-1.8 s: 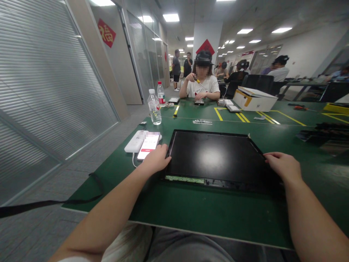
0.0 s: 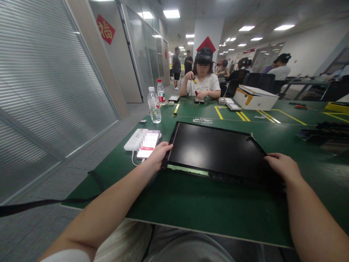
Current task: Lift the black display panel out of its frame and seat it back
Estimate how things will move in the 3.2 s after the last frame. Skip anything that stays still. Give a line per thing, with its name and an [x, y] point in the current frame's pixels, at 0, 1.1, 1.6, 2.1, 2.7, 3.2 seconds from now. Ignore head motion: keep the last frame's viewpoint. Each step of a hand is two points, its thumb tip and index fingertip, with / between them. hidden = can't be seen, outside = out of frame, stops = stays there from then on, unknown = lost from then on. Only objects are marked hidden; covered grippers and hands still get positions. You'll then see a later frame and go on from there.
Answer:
black display panel: [219, 148] [217, 150] [217, 153] [214, 149] [219, 145] [232, 137]
left hand: [174, 146]/[169, 146] [176, 149]/[179, 145] [181, 154]/[175, 153] unknown
right hand: [265, 157]/[265, 157] [263, 157]/[262, 158] [261, 157]/[260, 158] [259, 157]/[258, 156] [262, 153]/[265, 154] [298, 143]/[291, 141]

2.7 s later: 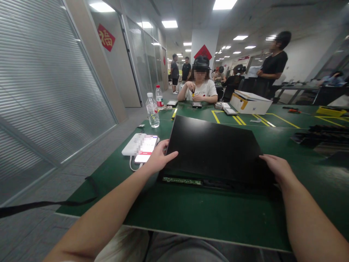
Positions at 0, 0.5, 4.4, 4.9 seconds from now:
black display panel: [216, 148] [228, 141] [279, 149] [280, 148]
left hand: [179, 153]/[175, 145] [174, 146]/[169, 141] [185, 191]/[190, 166] [185, 190]/[190, 166]
right hand: [258, 156]/[261, 157] [290, 147]/[284, 144] [283, 165]/[294, 163] [284, 165]/[294, 162]

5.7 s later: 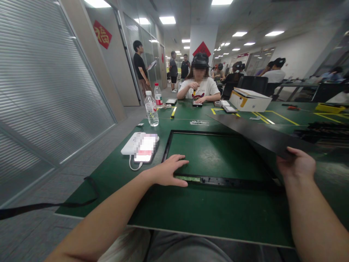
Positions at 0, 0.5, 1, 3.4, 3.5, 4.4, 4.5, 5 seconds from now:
black display panel: [262, 135] [233, 135] [217, 140] [213, 150] stops
left hand: [187, 187]/[190, 162] [164, 136]/[169, 136] [159, 138]/[161, 136] [174, 147]/[171, 141] stops
right hand: [284, 150]/[293, 147] [284, 148]/[282, 140] [267, 150]/[265, 144] unknown

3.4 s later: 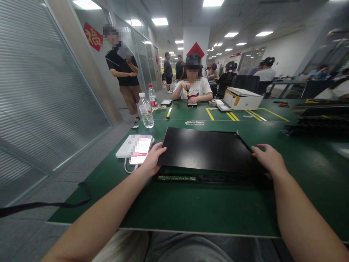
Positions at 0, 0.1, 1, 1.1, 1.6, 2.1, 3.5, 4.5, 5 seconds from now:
left hand: [169, 148]/[166, 143] [169, 148]/[165, 143] [169, 148]/[165, 143] [169, 148]/[166, 143] [168, 148]/[165, 143] [168, 149]/[165, 143] [170, 150]/[166, 145] [169, 157]/[167, 153] [169, 157]/[167, 153]

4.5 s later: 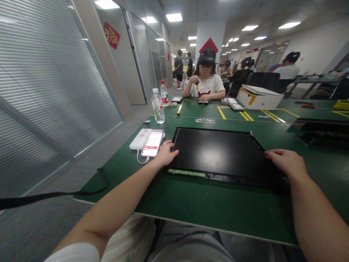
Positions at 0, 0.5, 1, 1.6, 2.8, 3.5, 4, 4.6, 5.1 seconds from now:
left hand: [178, 152]/[177, 148] [178, 153]/[177, 149] [179, 154]/[179, 146] [181, 167]/[186, 156] [174, 153]/[174, 148] [171, 149]/[177, 140] [177, 145]/[174, 138] [181, 150]/[180, 142] [181, 152]/[180, 146]

